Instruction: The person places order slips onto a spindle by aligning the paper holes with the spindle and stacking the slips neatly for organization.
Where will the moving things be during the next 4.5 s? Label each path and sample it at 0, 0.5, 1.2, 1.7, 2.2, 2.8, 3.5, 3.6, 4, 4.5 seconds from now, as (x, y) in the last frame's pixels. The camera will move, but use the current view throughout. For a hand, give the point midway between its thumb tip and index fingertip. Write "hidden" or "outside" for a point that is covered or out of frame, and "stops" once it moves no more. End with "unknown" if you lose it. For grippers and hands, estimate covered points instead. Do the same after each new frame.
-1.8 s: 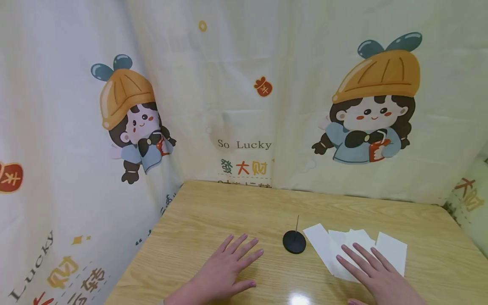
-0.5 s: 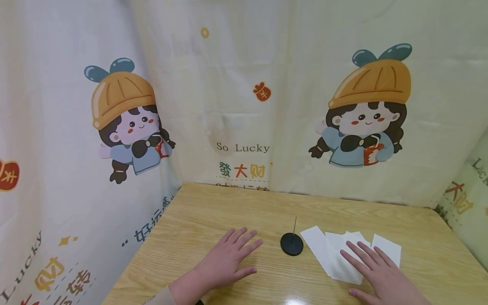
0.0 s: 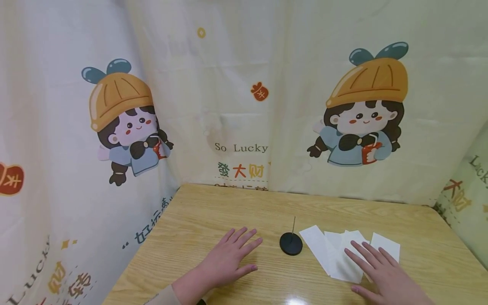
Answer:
left hand: (259, 256) (258, 251) (264, 246) (272, 246) unknown
right hand: (349, 272) (353, 268) (364, 264) (374, 263) (379, 260) (386, 258) (392, 255) stops

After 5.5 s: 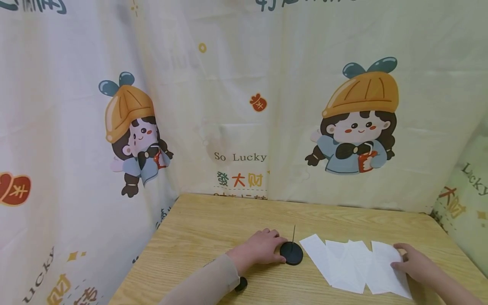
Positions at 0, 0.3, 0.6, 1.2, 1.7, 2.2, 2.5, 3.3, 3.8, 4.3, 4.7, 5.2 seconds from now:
white lined order slip: (389, 268) (391, 268) (393, 264) (384, 260) (371, 258) (362, 258) (357, 256) (346, 254) (337, 251) (327, 247) (317, 245) (312, 246)
right hand: (397, 261) (403, 257) (406, 253) (398, 244) (382, 242) (371, 241) (366, 240) (353, 236) (345, 233) (334, 230) (325, 228) (319, 229)

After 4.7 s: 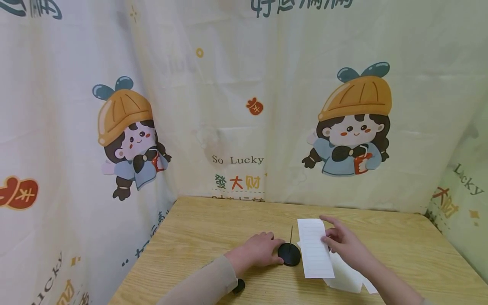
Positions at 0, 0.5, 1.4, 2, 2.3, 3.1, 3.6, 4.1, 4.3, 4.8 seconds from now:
white lined order slip: (315, 247) (309, 248) (308, 249) stops
left hand: (285, 257) (285, 257) (284, 242) (287, 235) (290, 230) (292, 228) stops
right hand: (322, 230) (317, 231) (314, 231) stops

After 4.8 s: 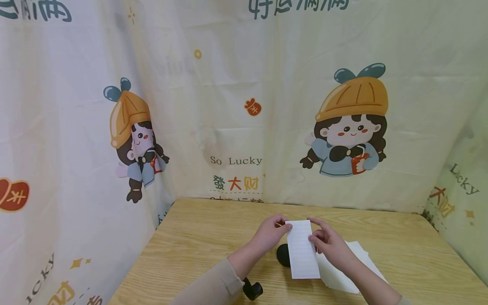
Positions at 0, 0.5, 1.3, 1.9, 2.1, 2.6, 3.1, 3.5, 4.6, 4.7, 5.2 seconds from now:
white lined order slip: (303, 248) (303, 248) (303, 249) (302, 248) (303, 250) (302, 250) (302, 252) (301, 255) (300, 259) (300, 260) (301, 264)
left hand: (292, 229) (293, 227) (291, 226) (289, 227) (290, 227) (290, 227) (289, 230) (289, 233) (288, 237) (288, 238) (287, 241)
right hand: (310, 231) (310, 230) (310, 230) (310, 230) (310, 231) (309, 232) (308, 234) (308, 237) (308, 246) (308, 247) (308, 250)

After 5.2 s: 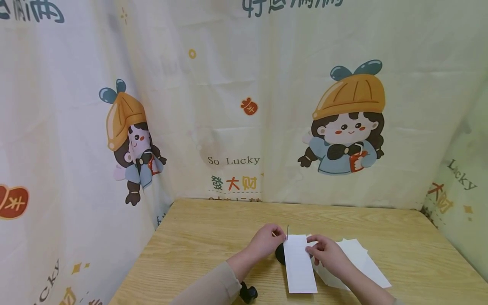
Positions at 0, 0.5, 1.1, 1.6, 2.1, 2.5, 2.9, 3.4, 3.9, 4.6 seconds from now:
white lined order slip: (300, 263) (300, 266) (300, 271) (301, 275) stops
left hand: (286, 240) (285, 246) (284, 252) (283, 255) (283, 254) (283, 253) (284, 253) (283, 257) stops
right hand: (307, 249) (307, 254) (307, 257) (306, 260) (306, 260) (308, 259) (312, 259) (329, 256) (345, 253) (354, 251)

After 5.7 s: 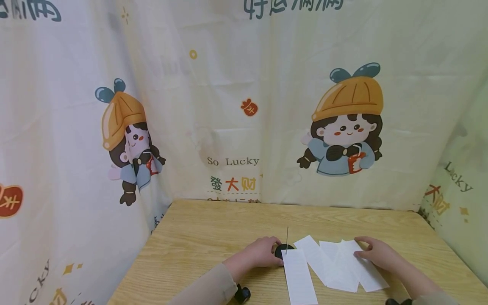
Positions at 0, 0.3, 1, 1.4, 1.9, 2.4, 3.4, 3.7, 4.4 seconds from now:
right hand: (356, 248) (356, 249) (357, 250) (359, 251) (359, 251) (365, 249) (367, 251) (367, 249) (364, 247)

